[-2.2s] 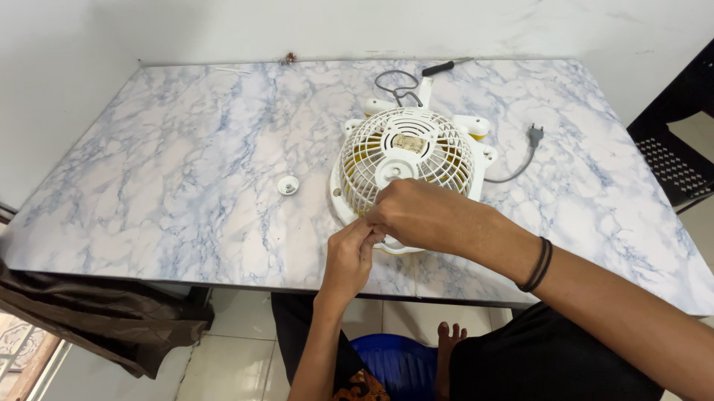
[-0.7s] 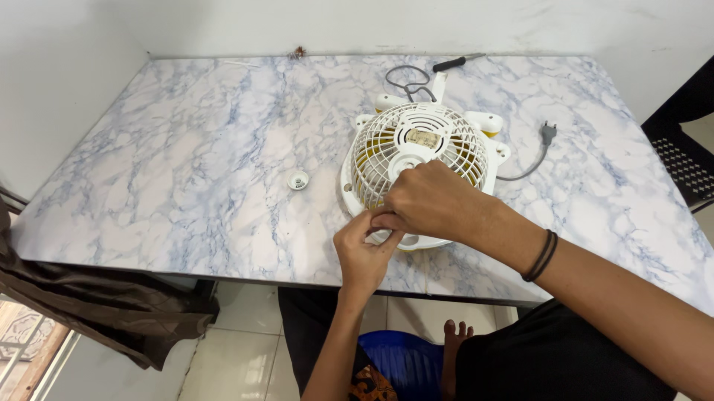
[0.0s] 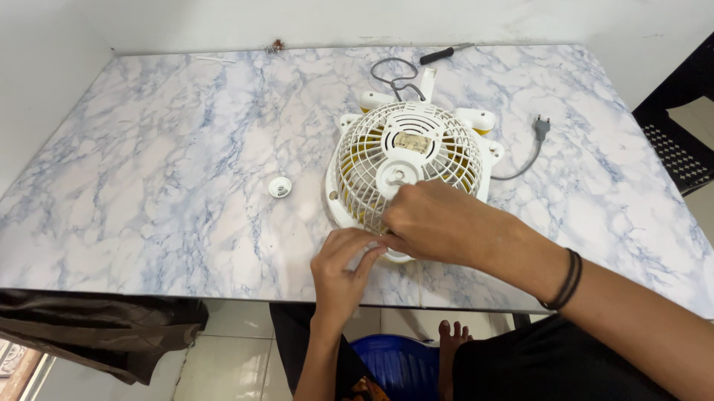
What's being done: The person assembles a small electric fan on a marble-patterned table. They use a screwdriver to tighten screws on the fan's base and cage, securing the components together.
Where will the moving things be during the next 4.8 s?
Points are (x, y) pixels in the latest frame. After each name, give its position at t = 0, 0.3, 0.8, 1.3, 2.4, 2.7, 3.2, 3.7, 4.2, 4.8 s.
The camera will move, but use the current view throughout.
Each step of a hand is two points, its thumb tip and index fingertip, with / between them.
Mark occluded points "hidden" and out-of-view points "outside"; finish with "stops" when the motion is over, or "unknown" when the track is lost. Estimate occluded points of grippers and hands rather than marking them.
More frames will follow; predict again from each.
left hand: (380, 248)/(375, 235) (363, 255)/(370, 239) (359, 256)/(371, 242) (361, 251)/(364, 239) (360, 253)/(360, 239) (356, 255)/(357, 242) (357, 258)/(360, 242) (357, 252)/(357, 241) (368, 264)/(374, 250) (380, 271)/(381, 253)
right hand: (385, 247)/(412, 231) (387, 251)/(412, 239) (384, 245)/(394, 229) (391, 240)/(390, 238) (386, 246)/(389, 246) (384, 243)/(393, 242) (377, 248)/(383, 245) (381, 244)/(392, 244) (397, 255)/(404, 256) (417, 264)/(427, 262)

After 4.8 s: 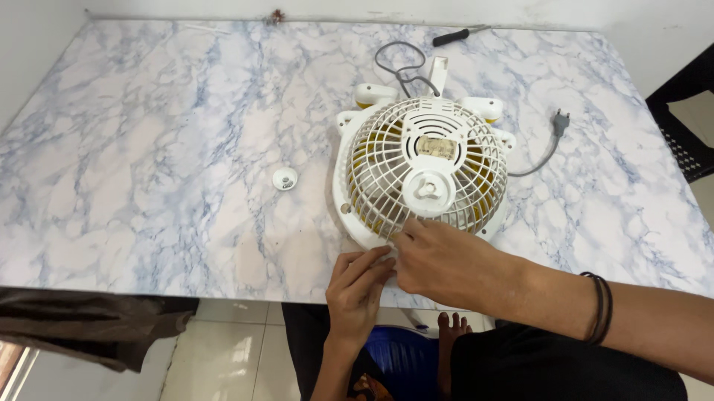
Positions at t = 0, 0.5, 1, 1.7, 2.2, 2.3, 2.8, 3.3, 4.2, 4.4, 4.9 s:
black-handled screwdriver: hidden hidden hidden hidden (470, 237) (472, 236) (478, 232) (478, 229) (467, 251) (488, 229) (570, 88)
left hand: (387, 275)/(390, 257) (332, 231)/(328, 217) (342, 191)/(335, 177) (366, 213)/(343, 201) (364, 222)/(334, 201) (362, 222)/(334, 201) (366, 222)/(333, 191) (367, 229)/(335, 198) (367, 213)/(343, 183) (372, 213)/(342, 180) (370, 223)/(333, 186)
right hand: (429, 270)/(440, 269) (430, 258)/(424, 253) (446, 259)/(443, 252) (491, 237)/(493, 238) (496, 235)/(495, 234) (501, 240)/(502, 239) (499, 229)/(502, 229) (493, 246)/(488, 237) (469, 247)/(493, 253) (481, 237)/(493, 233) (546, 114)/(567, 116)

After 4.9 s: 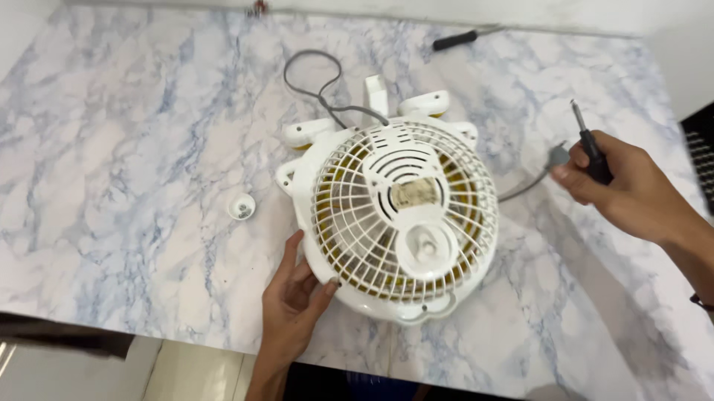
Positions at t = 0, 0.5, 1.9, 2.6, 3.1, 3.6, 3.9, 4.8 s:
small white and yellow electric fan: (398, 215) (399, 207) (390, 231) (398, 238) (396, 241) (400, 238) (392, 249) (397, 256)
black-handled screwdriver: (590, 147) (489, 134) (356, 316) hidden hidden hidden hidden hidden
left hand: (334, 280)/(300, 228) (341, 280)/(301, 229) (369, 336)/(346, 312) (356, 334)/(346, 308) (357, 335)/(341, 303) (361, 333)/(343, 307) (352, 335)/(338, 296) (360, 341)/(342, 309)
right hand: (557, 174)/(582, 178) (451, 195)/(474, 149) (385, 348)/(363, 319) (372, 348)/(378, 337) (358, 355)/(363, 352) (358, 335)/(357, 320) (344, 344)/(350, 337) (348, 343)/(351, 331)

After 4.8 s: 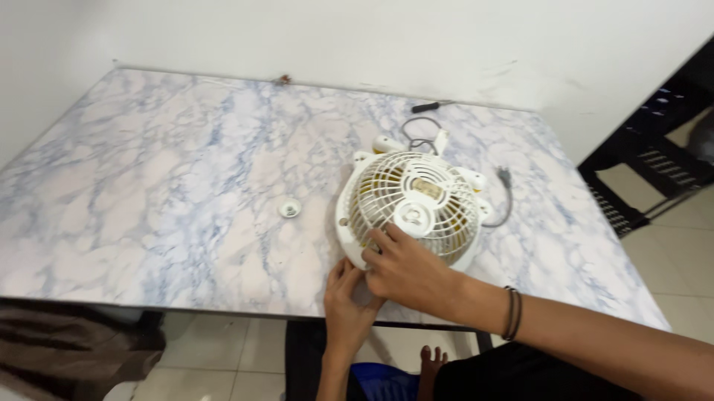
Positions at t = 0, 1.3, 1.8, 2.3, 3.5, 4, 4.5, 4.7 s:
black-handled screwdriver: hidden hidden (459, 208) (480, 209) (482, 206) (481, 204) (491, 201) (496, 206)
small white round cap holding screws: (289, 208) (289, 208) (289, 208) (282, 210) (272, 226) (263, 223) stops
left hand: (387, 292)/(371, 269) (393, 298)/(371, 278) (382, 283)/(359, 255) (295, 215)/(272, 198) (270, 238)/(275, 211) (263, 235)/(258, 214) (286, 220)/(289, 211) (283, 216)/(291, 212)
right hand: (385, 279)/(385, 271) (399, 279)/(402, 276) (444, 231)/(461, 212) (466, 226)/(486, 218) (485, 207)/(486, 211) (483, 207)/(487, 210) (479, 222)/(492, 208) (480, 236)/(499, 223)

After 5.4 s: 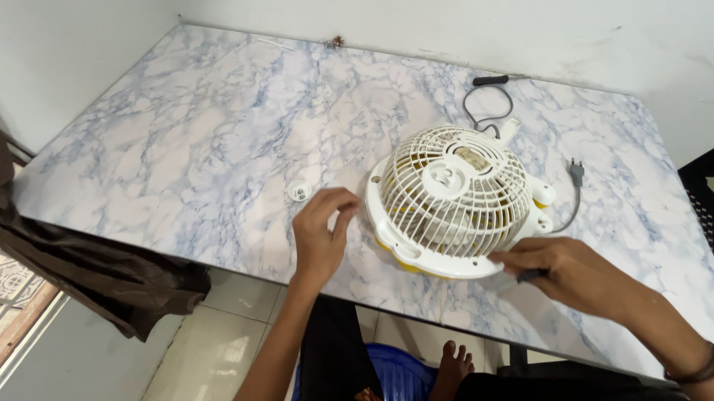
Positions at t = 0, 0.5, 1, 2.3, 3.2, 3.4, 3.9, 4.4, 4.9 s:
black-handled screwdriver: (529, 275) (499, 308) (464, 316) (450, 310) (451, 305) (454, 304) (453, 300) (461, 274) (438, 260)
left hand: (354, 208)/(354, 198) (374, 236)/(377, 230) (357, 215)/(367, 207) (403, 264)/(409, 250) (408, 276)/(420, 254) (405, 275)/(419, 254) (410, 260)/(409, 252) (397, 277)/(408, 259) (418, 267)/(399, 249)
right hand: (516, 283)/(485, 252) (499, 304)/(463, 273) (483, 305)/(437, 266) (455, 299)/(426, 264) (465, 304)/(435, 265) (469, 303)/(435, 266) (465, 300)/(432, 267) (458, 288)/(467, 266) (454, 265)/(452, 247)

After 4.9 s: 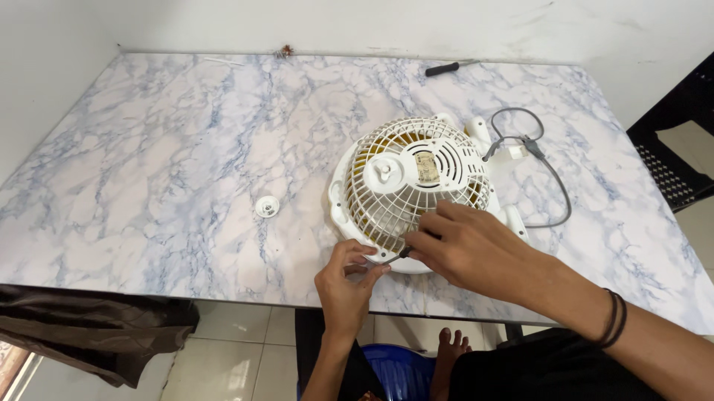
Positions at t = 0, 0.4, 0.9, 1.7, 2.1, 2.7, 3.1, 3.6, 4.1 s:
black-handled screwdriver: (403, 254) (405, 241) (395, 243) (383, 252) (374, 237) (383, 233) (385, 242) (385, 238) (385, 233)
left hand: (389, 263)/(368, 248) (390, 266)/(378, 253) (391, 268)/(379, 252) (388, 267)/(382, 257) (389, 267)/(381, 260) (388, 264)/(380, 257) stops
right hand: (419, 257)/(414, 240) (428, 252)/(405, 238) (416, 256)/(400, 245) (384, 264)/(396, 243) (383, 259)/(378, 244) (377, 257)/(389, 242) (401, 246)/(381, 214) (381, 247)/(417, 240) (404, 259)/(381, 234)

